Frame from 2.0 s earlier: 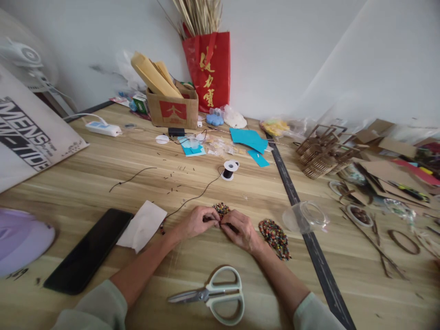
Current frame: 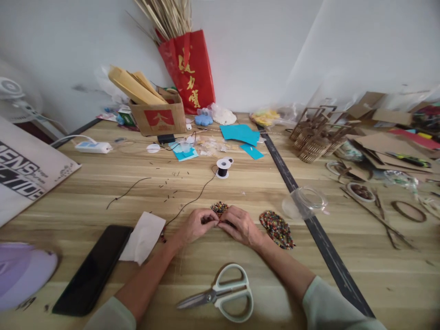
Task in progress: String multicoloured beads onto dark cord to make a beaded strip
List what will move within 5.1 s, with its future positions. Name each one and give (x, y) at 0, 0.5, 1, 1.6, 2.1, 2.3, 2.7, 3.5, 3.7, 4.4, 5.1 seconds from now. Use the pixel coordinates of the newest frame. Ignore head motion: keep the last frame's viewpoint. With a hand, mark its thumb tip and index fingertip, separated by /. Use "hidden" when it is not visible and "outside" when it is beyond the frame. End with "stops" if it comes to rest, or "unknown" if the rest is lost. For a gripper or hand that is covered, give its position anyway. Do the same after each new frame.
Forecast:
dark cord strung with multicoloured beads: (164, 238) (164, 238) (164, 237) (164, 238) (164, 237) (164, 238) (163, 239) (187, 240) stops
left hand: (217, 222)/(217, 225) (218, 222)/(217, 225) (216, 213)/(216, 220) (219, 223)/(218, 222) (218, 221)/(217, 224) (218, 221)/(217, 223) (218, 221)/(217, 222) (216, 217)/(216, 220) (214, 214)/(213, 216) stops
right hand: (219, 226)/(220, 225) (219, 226)/(223, 227) (222, 224)/(217, 224) (223, 223)/(220, 225) (224, 221)/(221, 223) (227, 218)/(222, 220) (229, 213)/(226, 215) (222, 222)/(220, 223) stops

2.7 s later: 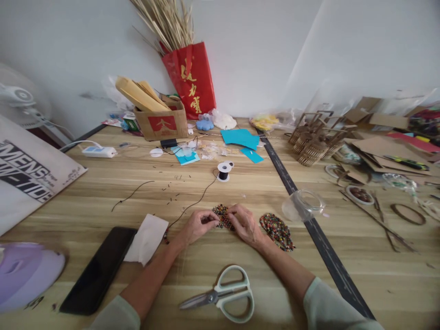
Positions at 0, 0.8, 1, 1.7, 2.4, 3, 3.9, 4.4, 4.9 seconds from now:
dark cord strung with multicoloured beads: (166, 240) (189, 242) (190, 241) (191, 240) (190, 241) (191, 240) (191, 241) (167, 242) (167, 242)
left hand: (219, 223)/(219, 224) (218, 219)/(217, 222) (216, 216)/(214, 218) (215, 215)/(213, 217) (214, 214)/(212, 218) (215, 214)/(213, 218) (217, 217)/(214, 220) (219, 221)/(218, 224) (222, 226)/(223, 231)
right hand: (230, 215)/(227, 217) (224, 224)/(221, 225) (222, 227)/(219, 229) (225, 223)/(222, 225) (223, 225)/(221, 227) (224, 226)/(218, 227) (224, 222)/(222, 223) stops

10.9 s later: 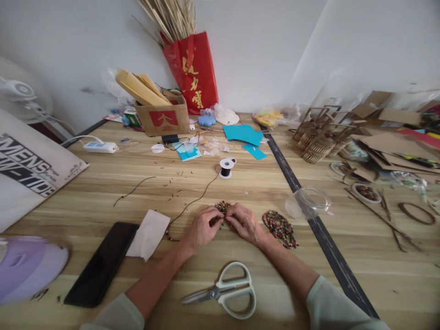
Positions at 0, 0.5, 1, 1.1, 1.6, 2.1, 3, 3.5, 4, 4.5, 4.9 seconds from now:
dark cord strung with multicoloured beads: (170, 238) (170, 238) (198, 232) (197, 234) (194, 236) (193, 236) (195, 236) (195, 234) (202, 248) (205, 243) (205, 242)
left hand: (221, 219)/(225, 220) (221, 220)/(223, 222) (205, 209)/(208, 210) (197, 207)/(199, 208) (175, 220)/(175, 223) (172, 219)/(173, 223) (177, 222)/(177, 224) (190, 215)/(185, 217) (208, 211)/(204, 213) (210, 211)/(206, 215) (213, 216)/(210, 219)
right hand: (228, 218)/(227, 221) (226, 220)/(224, 222) (227, 220)/(225, 222) (227, 219)/(225, 222) (228, 221)/(225, 223) (227, 220)/(225, 223) (227, 221)/(224, 224) (217, 238)/(214, 242) (214, 230)/(215, 232) (218, 224)/(215, 224) (215, 224)/(210, 224)

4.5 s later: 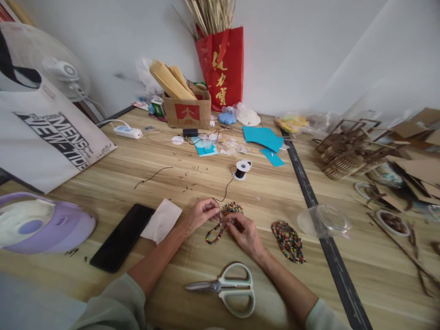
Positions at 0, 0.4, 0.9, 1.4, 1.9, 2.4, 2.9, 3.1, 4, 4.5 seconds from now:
dark cord strung with multicoloured beads: (213, 238) (214, 238) (214, 238) (218, 235) (219, 233) stops
left hand: (222, 210)/(217, 212) (225, 215)/(221, 217) (224, 214)/(225, 216) (226, 222)/(226, 224) (226, 220)/(224, 221) (227, 221)/(223, 223) (224, 214)/(218, 218) (226, 218)/(220, 220) (229, 221)/(223, 224) (224, 214)/(219, 218)

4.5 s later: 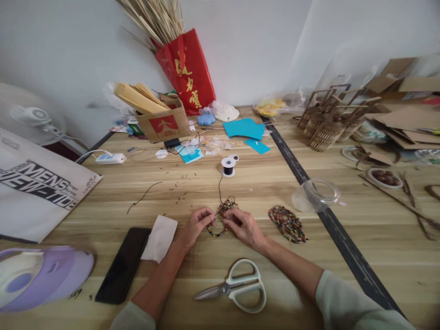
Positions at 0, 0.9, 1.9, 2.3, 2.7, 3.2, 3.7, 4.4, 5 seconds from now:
left hand: (217, 216)/(214, 222) (221, 219)/(216, 224) (224, 222)/(220, 227) (223, 221)/(219, 226) (215, 213)/(213, 219) (221, 218)/(216, 222) (223, 221)/(219, 225) (222, 222)/(223, 217) (214, 223)/(220, 223)

